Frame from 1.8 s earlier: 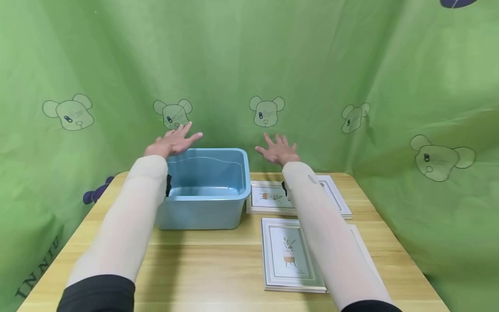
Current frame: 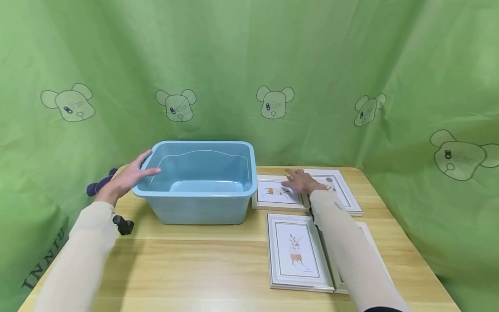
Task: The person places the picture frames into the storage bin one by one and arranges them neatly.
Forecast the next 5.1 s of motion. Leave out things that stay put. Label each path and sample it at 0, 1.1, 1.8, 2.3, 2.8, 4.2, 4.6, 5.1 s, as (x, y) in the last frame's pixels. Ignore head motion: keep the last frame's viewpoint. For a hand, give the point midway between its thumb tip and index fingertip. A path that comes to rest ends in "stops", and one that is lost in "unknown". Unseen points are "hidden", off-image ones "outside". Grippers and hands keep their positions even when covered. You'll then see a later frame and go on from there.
right hand: (296, 175) (311, 177) (311, 181) (311, 184) (311, 187) (311, 175) (311, 171) (308, 167)

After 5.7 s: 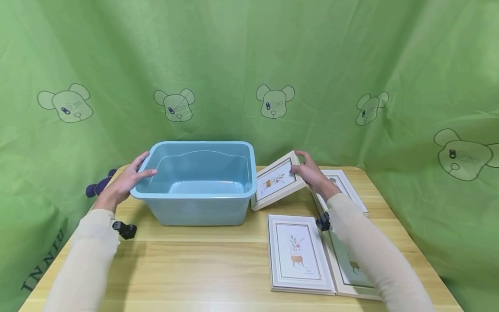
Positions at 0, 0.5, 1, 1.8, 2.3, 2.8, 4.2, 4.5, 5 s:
cream picture frame with potted plant print: (278, 180) (276, 179) (276, 179) (277, 171) (280, 162) (281, 154) (285, 132) (280, 130) (267, 132)
right hand: (304, 161) (299, 157) (297, 156) (298, 148) (304, 139) (309, 132) (320, 111) (314, 108) (298, 109)

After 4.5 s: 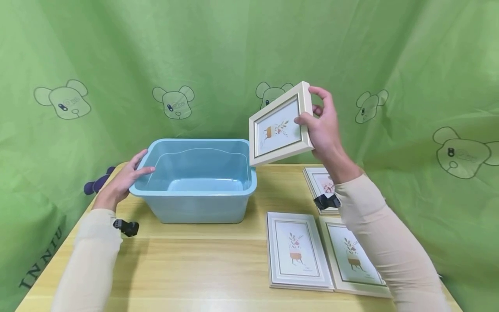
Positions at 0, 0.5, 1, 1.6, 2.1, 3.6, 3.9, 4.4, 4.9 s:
cream picture frame with potted plant print: (280, 127) (267, 130) (259, 138) (254, 143) (252, 147) (245, 161) (244, 162) (243, 165) (243, 167)
right hand: (314, 106) (298, 107) (283, 111) (275, 116) (273, 119) (264, 135) (261, 138) (257, 143) (255, 146)

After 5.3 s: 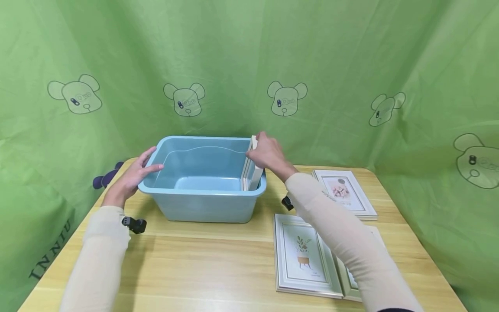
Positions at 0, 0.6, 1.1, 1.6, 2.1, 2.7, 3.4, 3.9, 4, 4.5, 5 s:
right hand: (264, 147) (263, 149) (264, 149) (268, 141) (278, 141) (290, 151) (313, 162) (334, 162) (338, 161) (346, 162) (343, 165)

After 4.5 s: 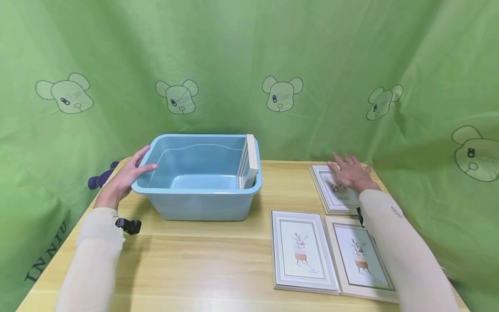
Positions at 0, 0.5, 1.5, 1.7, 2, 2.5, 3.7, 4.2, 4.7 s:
right hand: (343, 158) (341, 160) (336, 168) (336, 168) (337, 168) (337, 167) (342, 160) (345, 157) (349, 156)

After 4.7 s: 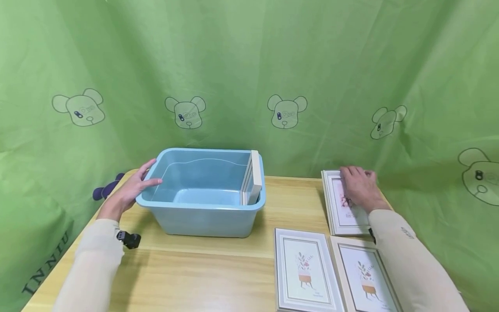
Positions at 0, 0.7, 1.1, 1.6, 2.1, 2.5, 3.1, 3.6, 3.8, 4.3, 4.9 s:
white picture frame with pink flower print: (349, 202) (355, 201) (357, 201) (359, 202) (361, 206) (360, 207) (361, 210) (360, 208) (356, 206) (350, 202) (341, 206)
right hand: (353, 172) (362, 175) (370, 177) (370, 179) (372, 185) (370, 188) (375, 189) (374, 188) (371, 185) (364, 179) (350, 176)

